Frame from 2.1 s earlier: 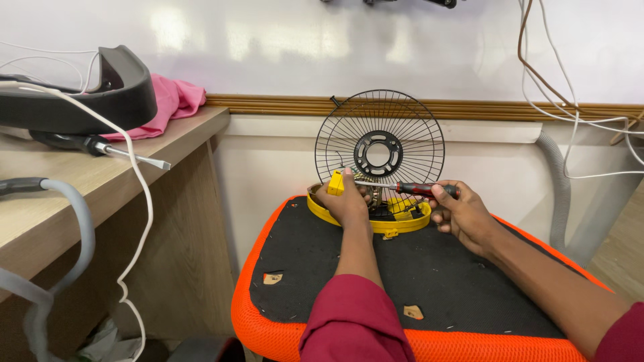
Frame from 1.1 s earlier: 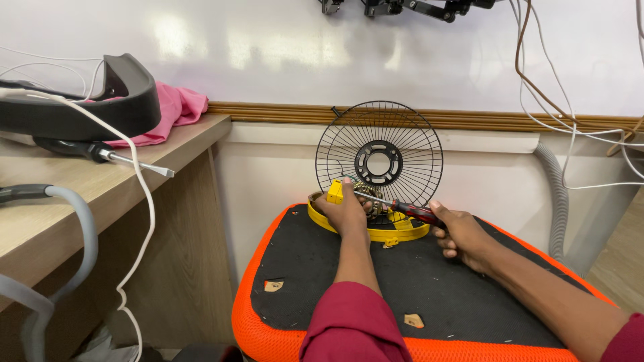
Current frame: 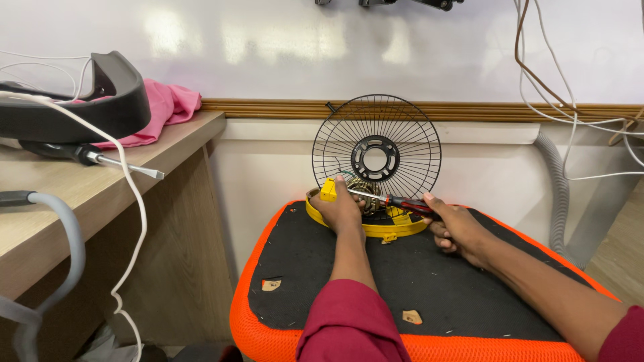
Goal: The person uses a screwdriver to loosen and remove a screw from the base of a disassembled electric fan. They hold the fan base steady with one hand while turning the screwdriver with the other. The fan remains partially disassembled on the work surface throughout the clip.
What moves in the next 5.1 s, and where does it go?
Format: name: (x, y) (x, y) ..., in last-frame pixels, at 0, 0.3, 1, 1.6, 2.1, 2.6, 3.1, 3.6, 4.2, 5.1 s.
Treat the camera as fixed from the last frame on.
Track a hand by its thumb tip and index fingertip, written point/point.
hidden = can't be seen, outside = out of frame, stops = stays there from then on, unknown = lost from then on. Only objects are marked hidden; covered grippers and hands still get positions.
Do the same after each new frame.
left hand: (340, 178)/(325, 187) (336, 178)/(324, 190) (340, 173)/(330, 182) (338, 174)/(326, 184) (344, 172)/(334, 183) (350, 171)/(337, 179) (344, 175)/(329, 183) (342, 178)/(325, 186) stops
right hand: (430, 193)/(429, 223) (419, 206)/(417, 202) (429, 195)/(430, 203) (422, 203)/(424, 211) (429, 202)/(428, 199) (441, 190)/(433, 214) (433, 191)/(436, 219) (429, 190)/(437, 215) (420, 214)/(416, 206) (430, 200)/(424, 211)

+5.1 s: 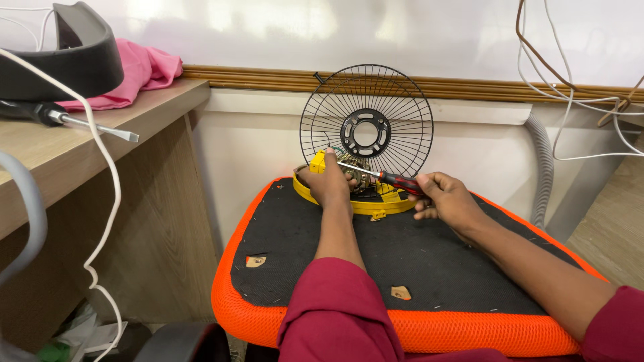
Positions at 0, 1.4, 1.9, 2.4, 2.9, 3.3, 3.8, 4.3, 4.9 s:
right hand: (421, 177)/(415, 188) (423, 173)/(419, 192) (416, 183)/(416, 188) (408, 185)/(415, 181) (413, 181)/(416, 182) (417, 173)/(423, 198) (417, 176)/(417, 189) (415, 177)/(416, 185) (418, 175)/(423, 170)

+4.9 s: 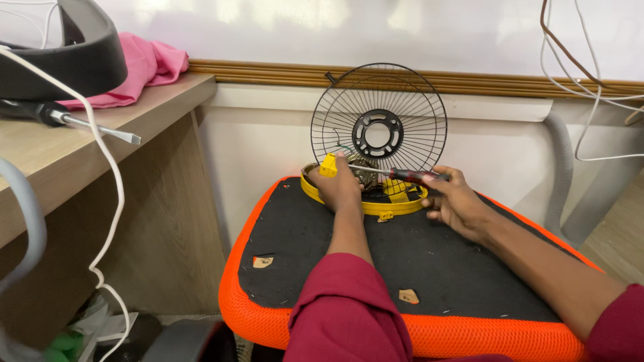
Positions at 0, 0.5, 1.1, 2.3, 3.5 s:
left hand: (342, 152)/(322, 162) (337, 153)/(308, 162) (343, 151)/(327, 165) (343, 152)/(331, 160) (348, 151)/(334, 159)
right hand: (429, 178)/(434, 171) (426, 173)/(427, 201) (427, 179)/(423, 198) (433, 183)/(429, 189) (439, 172)/(432, 192)

